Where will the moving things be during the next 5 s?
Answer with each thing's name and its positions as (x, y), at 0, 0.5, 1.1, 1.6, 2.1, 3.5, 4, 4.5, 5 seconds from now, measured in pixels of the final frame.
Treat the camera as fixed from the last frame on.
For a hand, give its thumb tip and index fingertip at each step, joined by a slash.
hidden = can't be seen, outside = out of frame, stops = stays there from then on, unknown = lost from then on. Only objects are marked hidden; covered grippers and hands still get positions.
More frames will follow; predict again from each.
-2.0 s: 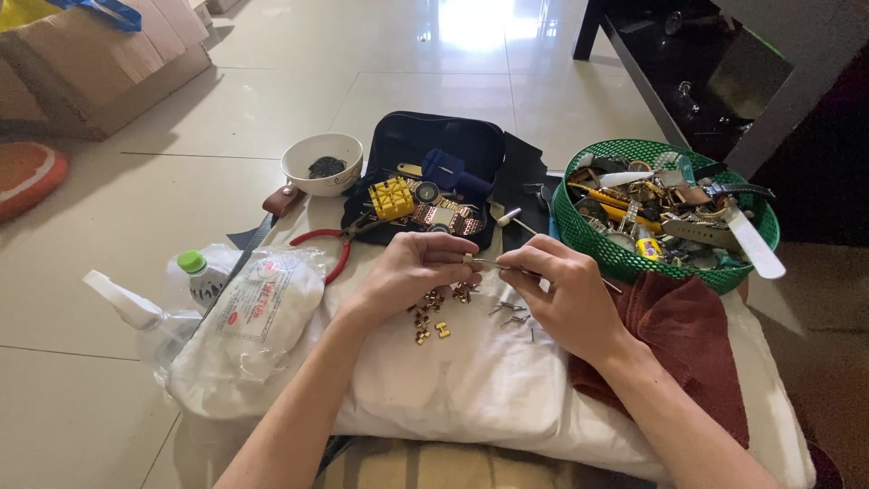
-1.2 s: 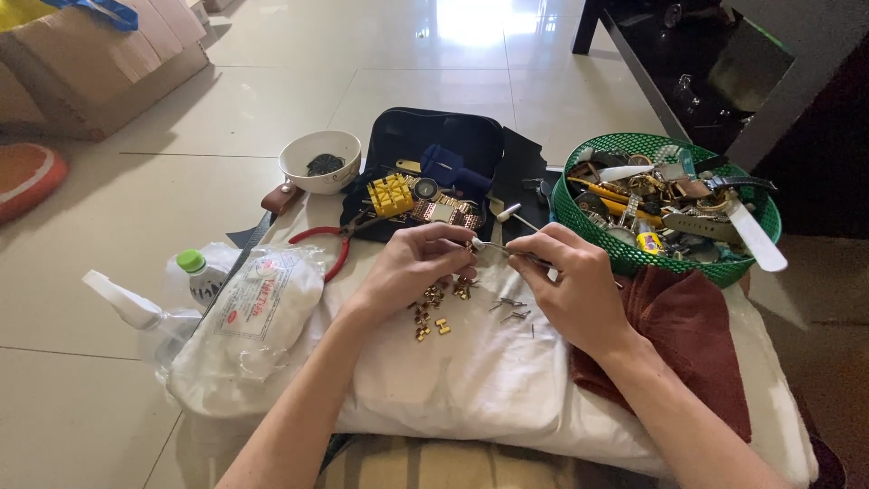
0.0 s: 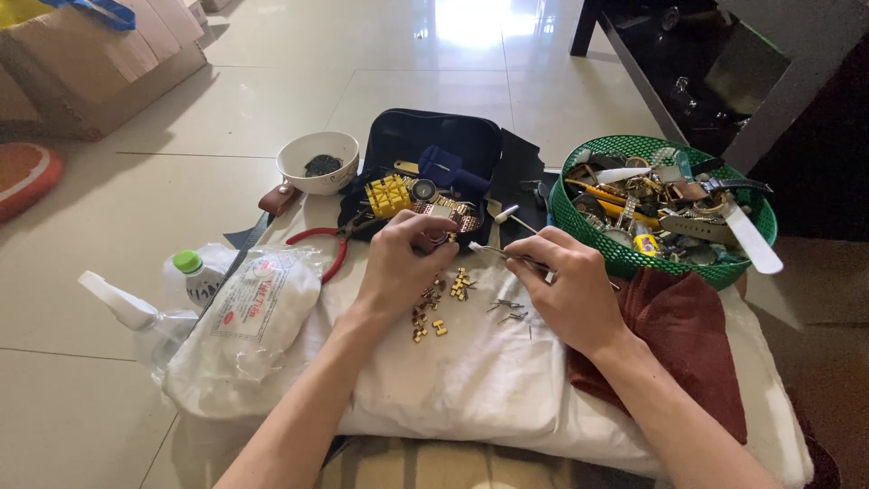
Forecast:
small gold watch link: hidden hidden hidden (470, 285) (468, 250) stops
left hand: (457, 252)/(456, 229) (458, 259)/(460, 227) (458, 287)/(462, 269) (463, 288)/(466, 277) (464, 267)/(469, 254) (476, 263)/(481, 242) stops

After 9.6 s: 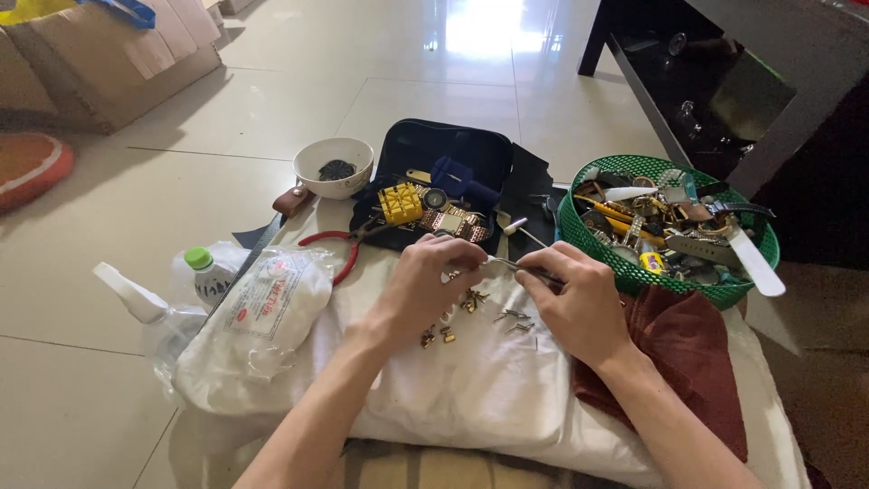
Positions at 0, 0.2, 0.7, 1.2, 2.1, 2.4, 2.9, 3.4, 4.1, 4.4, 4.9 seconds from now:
round dark-faced watch case: (443, 234) (443, 234) (443, 234) (445, 244) (451, 246) (457, 252) (460, 249) (456, 251) (446, 245) (431, 235) (442, 235)
left hand: (483, 279)/(486, 261) (472, 293)/(479, 275) (461, 297)/(469, 284) (449, 268)/(452, 243) (462, 267)/(447, 235) (457, 270)/(454, 240) (471, 264)/(464, 234) (468, 262)/(469, 238) (463, 257)/(461, 231) (445, 230)/(442, 220) (454, 227)/(453, 217)
right hand: (518, 277)/(516, 265) (521, 278)/(518, 267) (527, 276)/(526, 268) (522, 280)/(522, 268) (540, 275)/(524, 252) (538, 279)/(522, 255) (527, 277)/(519, 257) (511, 285)/(508, 269) (473, 330)/(451, 309) (456, 327)/(442, 299) (446, 345)/(433, 316)

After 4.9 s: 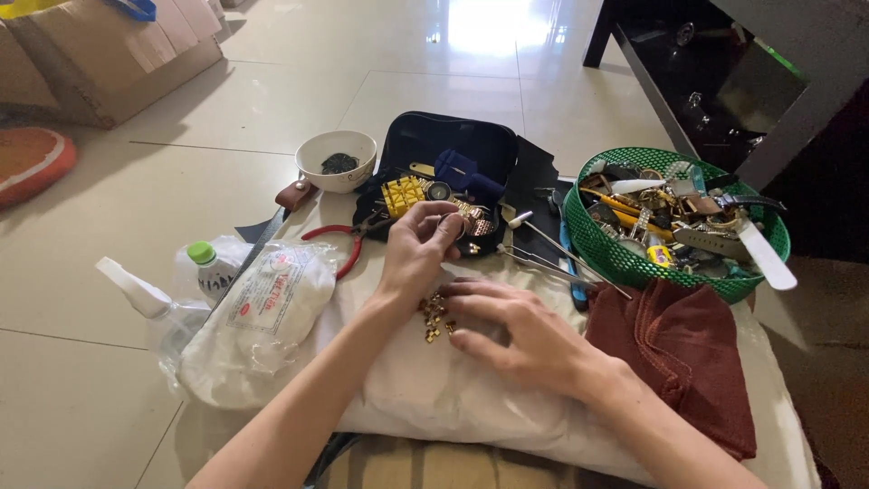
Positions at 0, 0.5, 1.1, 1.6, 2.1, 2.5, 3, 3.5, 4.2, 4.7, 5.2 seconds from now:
round dark-faced watch case: (448, 227) (459, 241) (458, 242) (464, 247) (468, 253) (463, 249) (462, 248) (467, 249) (472, 249) (472, 254) (463, 260)
small gold watch link: (474, 247) hidden hidden (492, 242) (488, 251) (481, 300) (477, 299) (486, 252) (488, 251) (490, 255) (487, 260)
left hand: (460, 219)/(460, 209) (466, 235)/(464, 226) (459, 250)/(470, 227) (465, 253)/(474, 234) (474, 256)/(483, 233) (466, 247)/(473, 236) (469, 251)/(476, 239) (479, 264)/(481, 239) (485, 267)/(484, 247) (485, 270)/(485, 249) (483, 273)/(483, 258)
right hand: (452, 337)/(439, 308) (482, 269)/(468, 248) (485, 265)/(472, 253) (498, 254)/(489, 240) (496, 266)/(487, 243) (490, 300)/(473, 293) (466, 311)/(459, 299) (489, 261)/(485, 244) (494, 262)/(489, 244) (498, 264)/(487, 243) (492, 272)/(481, 253)

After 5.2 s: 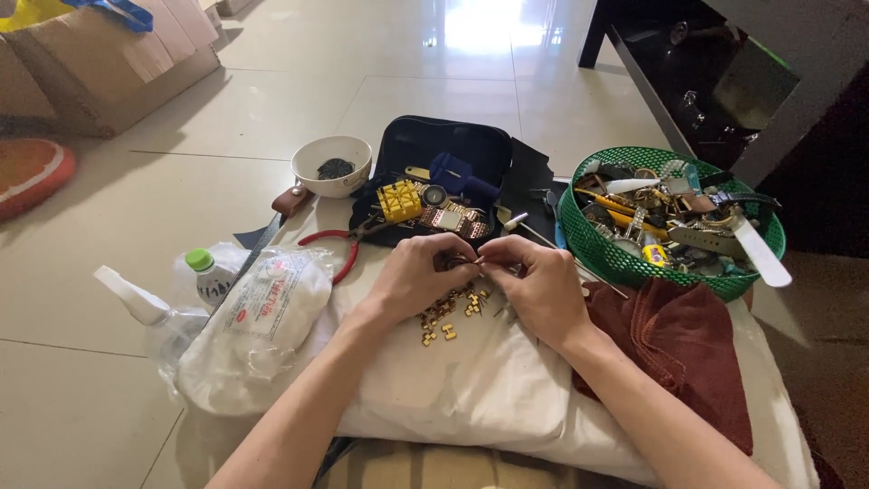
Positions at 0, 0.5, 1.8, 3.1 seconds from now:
right hand: (485, 273)/(474, 254) (507, 312)/(500, 304) (502, 316)/(504, 312) (505, 272)/(490, 267)

